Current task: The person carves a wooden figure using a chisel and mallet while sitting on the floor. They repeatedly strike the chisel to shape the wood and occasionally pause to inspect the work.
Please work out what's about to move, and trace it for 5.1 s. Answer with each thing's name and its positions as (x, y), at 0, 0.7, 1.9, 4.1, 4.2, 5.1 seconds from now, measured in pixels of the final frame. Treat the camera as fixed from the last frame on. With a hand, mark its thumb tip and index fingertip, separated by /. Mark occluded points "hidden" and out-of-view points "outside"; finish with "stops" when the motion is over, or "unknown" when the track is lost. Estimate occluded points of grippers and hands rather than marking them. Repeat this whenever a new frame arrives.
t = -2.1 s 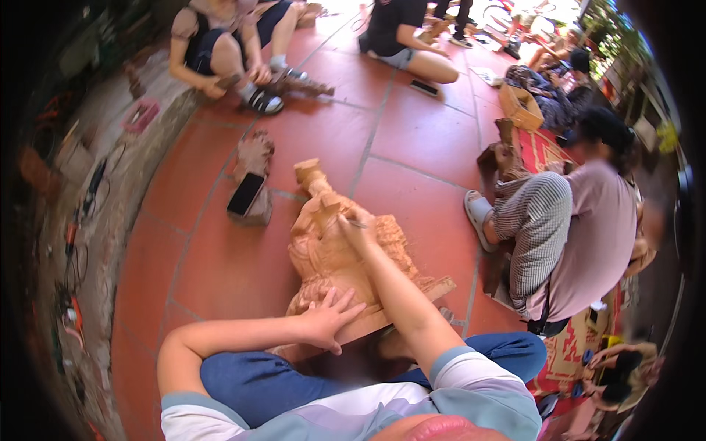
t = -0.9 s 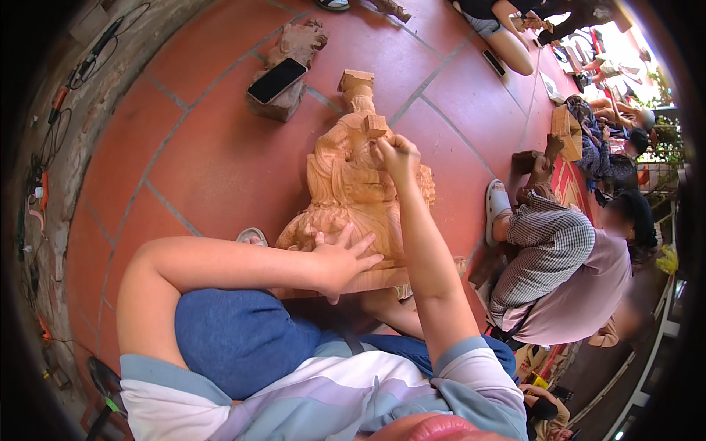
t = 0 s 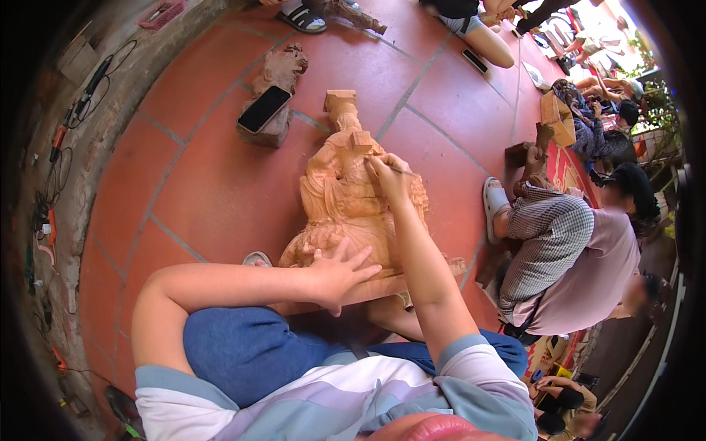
thin metal carving chisel: (395, 168) (380, 163) (387, 173) (415, 153) (417, 154) (400, 157)
right hand: (374, 160)/(375, 167) (369, 160)/(370, 167) (371, 166)/(373, 171) (394, 152)/(397, 157) (398, 152)/(400, 157) (390, 154)/(386, 160)

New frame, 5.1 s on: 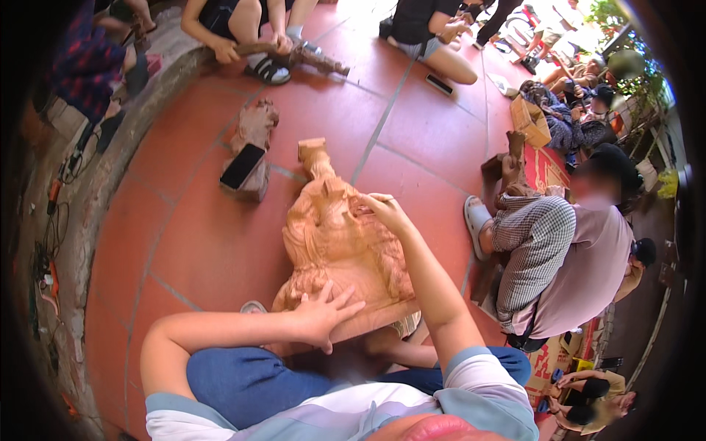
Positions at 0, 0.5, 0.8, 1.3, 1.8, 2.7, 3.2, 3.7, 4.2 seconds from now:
thin metal carving chisel: (375, 197) (391, 196) (391, 202) (387, 202) (386, 195) (382, 200) (377, 204) (387, 199) (373, 199)
right hand: (365, 197)/(363, 202) (375, 192)/(379, 201) (381, 195)/(383, 203) (369, 199)/(370, 206) (371, 193)/(373, 198) (367, 199)/(370, 206) (361, 198)/(363, 205) (370, 200)/(369, 204) (358, 199)/(361, 204)

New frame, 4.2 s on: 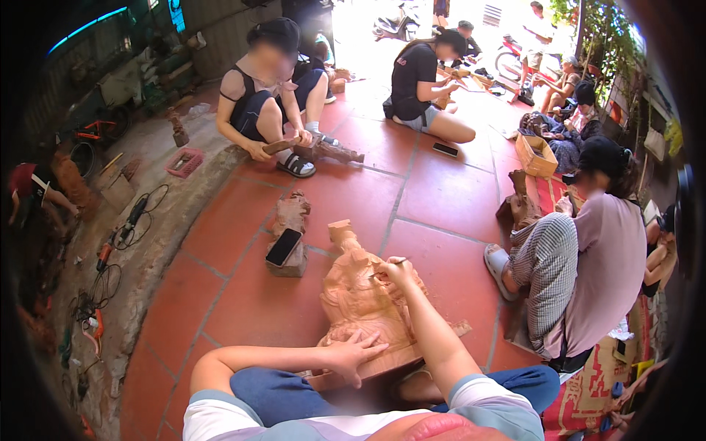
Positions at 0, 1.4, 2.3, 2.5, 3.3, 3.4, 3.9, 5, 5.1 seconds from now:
thin metal carving chisel: (393, 263) (393, 256) (383, 266) (389, 271) (381, 262) (381, 268) (383, 258) (375, 267) (374, 272)
right hand: (380, 265)/(383, 269) (378, 264)/(382, 265) (376, 273)/(380, 275) (377, 276)/(381, 277) (373, 265)/(375, 267) (373, 270)/(377, 270) (370, 264)/(375, 266) (366, 272)/(371, 274) (366, 277)/(372, 279)

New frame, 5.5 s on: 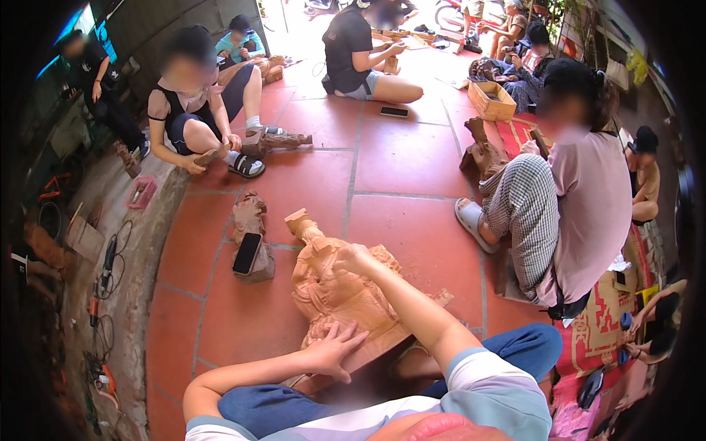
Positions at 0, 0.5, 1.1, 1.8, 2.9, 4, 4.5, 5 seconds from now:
thin metal carving chisel: (343, 255) (335, 249) (331, 250) (333, 258) (333, 259) (325, 254) (331, 258) (332, 254)
right hand: (336, 263)/(339, 261) (328, 257)/(336, 255) (323, 260)/(330, 257) (321, 267)/(332, 268) (324, 261)/(335, 261) (319, 265)/(322, 261) (324, 267)/(328, 264) (326, 260)/(332, 260)

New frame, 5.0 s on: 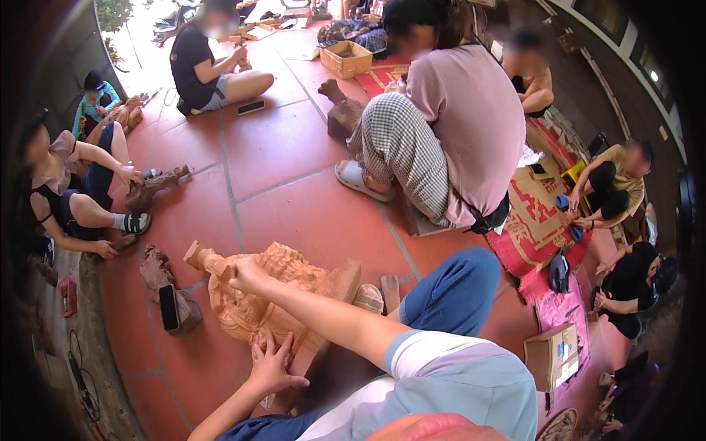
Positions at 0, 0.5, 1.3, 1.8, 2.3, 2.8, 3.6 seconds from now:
thin metal carving chisel: (235, 271) (235, 280) (241, 286) (246, 269) (251, 259) (257, 258) (251, 248)
left hand: (308, 389)/(287, 338) (309, 385)/(294, 336) (312, 384)/(298, 335) (315, 381)/(302, 334) (315, 383)/(304, 332) (313, 383)/(303, 333) (312, 385)/(297, 335)
right hand: (232, 279)/(237, 277) (232, 285)/(237, 283) (235, 291)/(239, 289) (234, 278)/(238, 277) (243, 268)/(251, 270) (244, 263)/(250, 265) (242, 258)/(245, 260)

